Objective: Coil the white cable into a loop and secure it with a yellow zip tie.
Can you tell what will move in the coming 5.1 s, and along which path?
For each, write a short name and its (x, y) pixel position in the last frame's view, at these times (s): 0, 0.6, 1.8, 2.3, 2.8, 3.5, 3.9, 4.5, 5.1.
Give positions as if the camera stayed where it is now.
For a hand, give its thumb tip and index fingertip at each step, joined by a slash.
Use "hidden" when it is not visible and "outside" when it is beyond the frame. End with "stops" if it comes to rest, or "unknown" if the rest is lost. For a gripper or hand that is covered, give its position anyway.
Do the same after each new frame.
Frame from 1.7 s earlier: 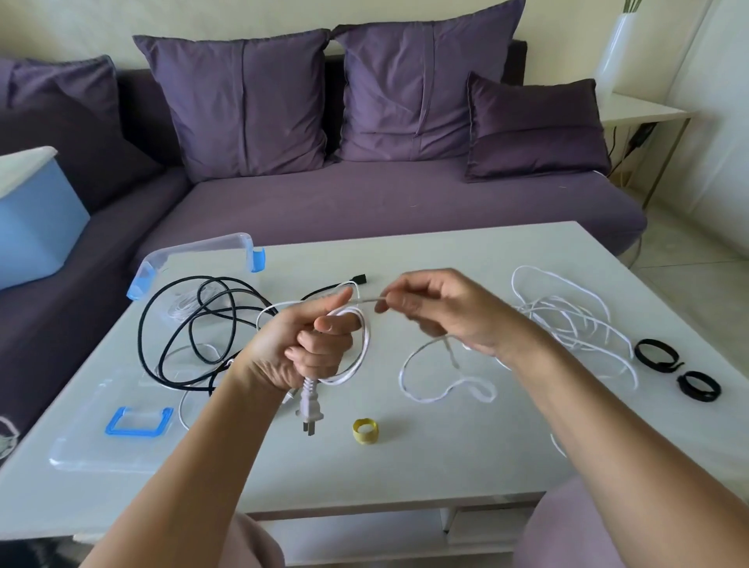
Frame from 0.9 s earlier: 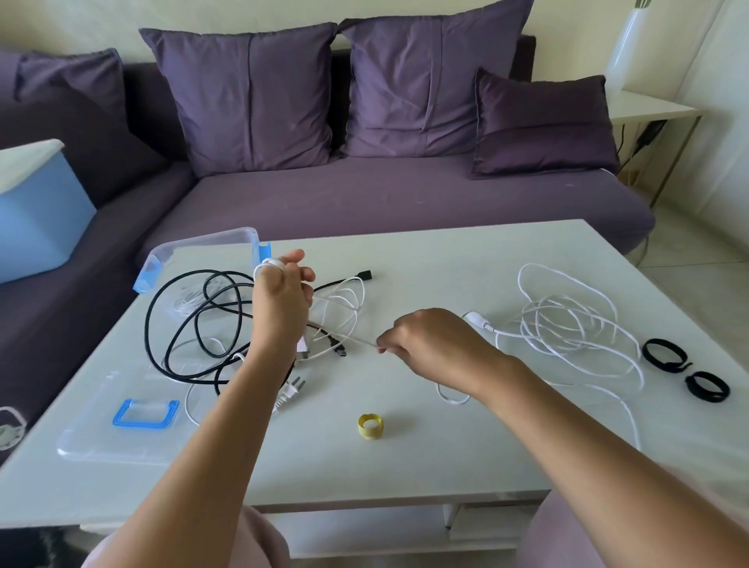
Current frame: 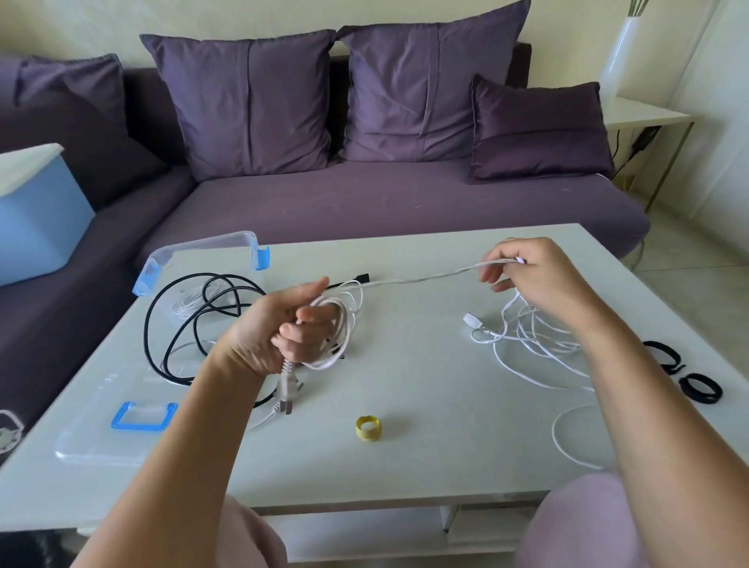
white power cable: (342, 314) (292, 308) (318, 289) (268, 309) (379, 320) (312, 282) (259, 309) (353, 315) (301, 292)
left hand: (347, 287)/(323, 311) (272, 264)/(255, 261) (328, 276)/(306, 293) (228, 273)/(225, 274) (338, 317)/(345, 339) (308, 284)/(293, 273) (229, 287)/(227, 279) (300, 320)/(300, 336) (291, 270)/(286, 277)
right hand: (513, 272)/(483, 278) (413, 347)/(409, 345) (477, 245)/(483, 274) (390, 338)/(409, 348) (419, 297)/(420, 297) (464, 260)/(462, 263) (430, 312)/(432, 317) (441, 277)/(445, 277) (501, 230)/(498, 231)

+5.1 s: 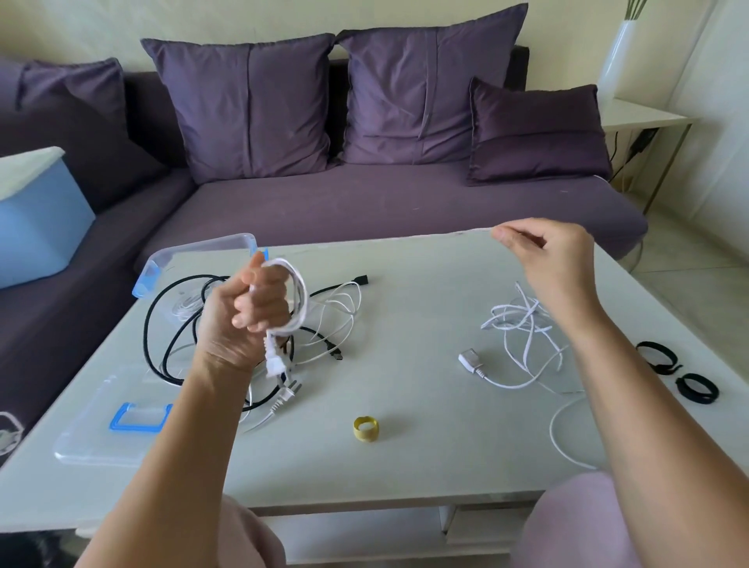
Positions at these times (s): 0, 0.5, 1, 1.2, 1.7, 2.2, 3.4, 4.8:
white power cable: (298, 293) (236, 296) (274, 281) (380, 322) (398, 352) (306, 299) (308, 294) (330, 326)
left hand: (288, 271)/(283, 278) (205, 291)/(192, 284) (298, 292)/(299, 314) (333, 342)/(329, 367) (418, 327)/(379, 369) (289, 275)/(282, 276) unknown
right hand: (496, 231)/(494, 232) (434, 290)/(439, 293) (467, 256)/(477, 267) (476, 247)/(485, 251) (507, 229)/(515, 246) (431, 311)/(431, 319) (518, 282)/(489, 290) (510, 222)/(523, 244)

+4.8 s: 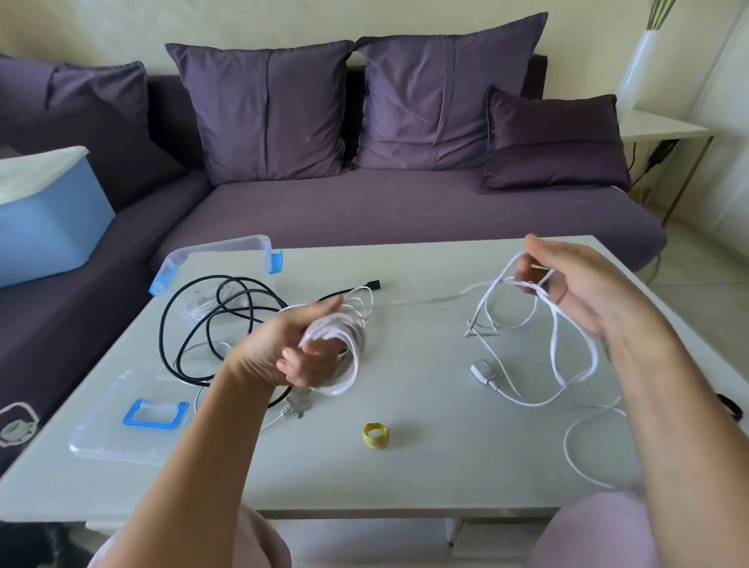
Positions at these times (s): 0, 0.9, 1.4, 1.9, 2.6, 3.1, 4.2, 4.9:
white power cable: (345, 331) (356, 315) (321, 315) (404, 342) (324, 293) (278, 278) (344, 308) (300, 280)
left hand: (354, 295)/(327, 337) (354, 289)/(355, 319) (310, 278)/(321, 287) (390, 341)/(375, 378) (308, 275)/(289, 285) (298, 277)/(312, 290) (331, 278)/(322, 299) (325, 280)/(336, 305)
right hand: (530, 232)/(543, 255) (384, 318)/(372, 317) (361, 362)/(366, 372) (453, 307)/(428, 309) (441, 290)/(444, 295) (383, 361)/(393, 370) (426, 303)/(406, 298) (381, 366)/(372, 367)

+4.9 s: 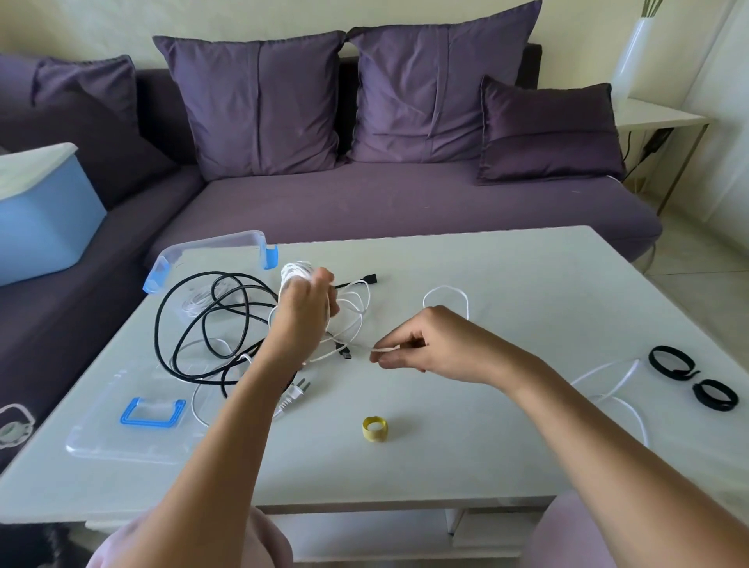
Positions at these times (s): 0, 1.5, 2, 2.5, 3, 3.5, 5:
white power cable: (295, 274) (236, 276) (337, 375) (311, 301) (263, 301) (331, 390) (380, 343)
left hand: (321, 274)/(333, 299) (268, 273)/(278, 291) (370, 351)/(334, 393) (295, 264)/(277, 297) (221, 270)/(248, 273) (364, 358)/(345, 396) (360, 333)/(341, 370)
right hand: (379, 360)/(370, 361) (430, 346)/(410, 353) (533, 266)/(509, 271) (486, 289)/(487, 281) (450, 333)/(447, 338) (470, 289)/(472, 299) (471, 282)/(467, 275)

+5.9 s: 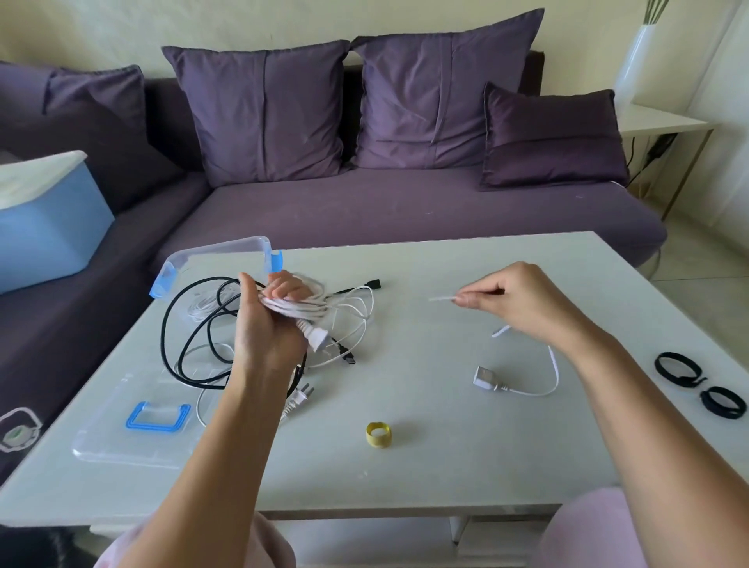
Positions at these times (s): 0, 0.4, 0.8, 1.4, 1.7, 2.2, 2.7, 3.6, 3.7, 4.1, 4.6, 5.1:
white power cable: (298, 307) (243, 278) (296, 329) (348, 308) (301, 304) (305, 292) (401, 338) (293, 290) (323, 300) (395, 361) (393, 347) (379, 329)
left hand: (252, 270)/(279, 280) (280, 263)/(285, 299) (345, 337)/(327, 368) (343, 283)/(332, 310) (281, 272)/(285, 269) (344, 286)/(342, 327) (400, 297)/(397, 363) (316, 273)/(336, 295) (347, 288)/(359, 317) (401, 309)/(409, 390) (393, 335)/(373, 343) (374, 293)/(381, 318)
right hand: (455, 302)/(454, 304) (452, 312)/(456, 308) (485, 252)/(488, 249) (496, 249)/(495, 248) (450, 277)/(448, 279) (384, 350)/(392, 353) (440, 274)/(432, 273) (392, 361)/(379, 362) (387, 370)/(377, 376) (398, 337)/(403, 336) (384, 311)/(374, 307) (386, 300)/(380, 291)

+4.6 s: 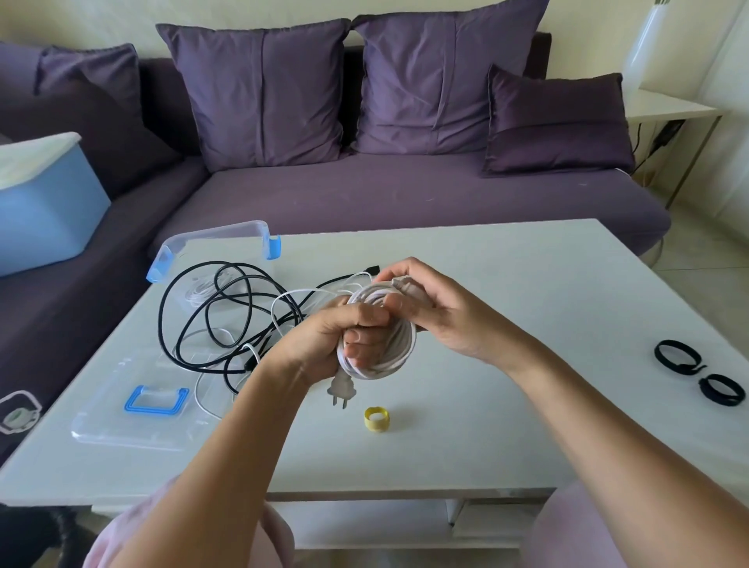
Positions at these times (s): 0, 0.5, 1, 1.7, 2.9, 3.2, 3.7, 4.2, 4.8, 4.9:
white power cable: (392, 331) (379, 313) (348, 319) (365, 340) (375, 310) (378, 294) (398, 292) (377, 282) (371, 305) (366, 307)
yellow cable tie: (376, 418) (376, 418) (369, 419) (394, 333) (391, 302) (386, 328) (382, 278) (367, 287) (367, 304) (365, 306)
left hand: (392, 319)/(372, 326) (373, 276)/(380, 303) (345, 290)/(331, 321) (374, 296)/(361, 336) (375, 305)/(361, 320) (376, 280)/(365, 303) (404, 292)/(389, 292) (375, 277)/(354, 246) (352, 276)/(367, 273) (350, 275)/(366, 273)
right hand: (383, 294)/(374, 291) (386, 284)/(380, 276) (365, 438)/(377, 424) (391, 318)/(396, 328) (397, 296)/(392, 299) (381, 308)/(396, 335) (390, 322)/(400, 323) (376, 311)/(374, 290) (375, 316)/(383, 314) (373, 323)/(381, 319)

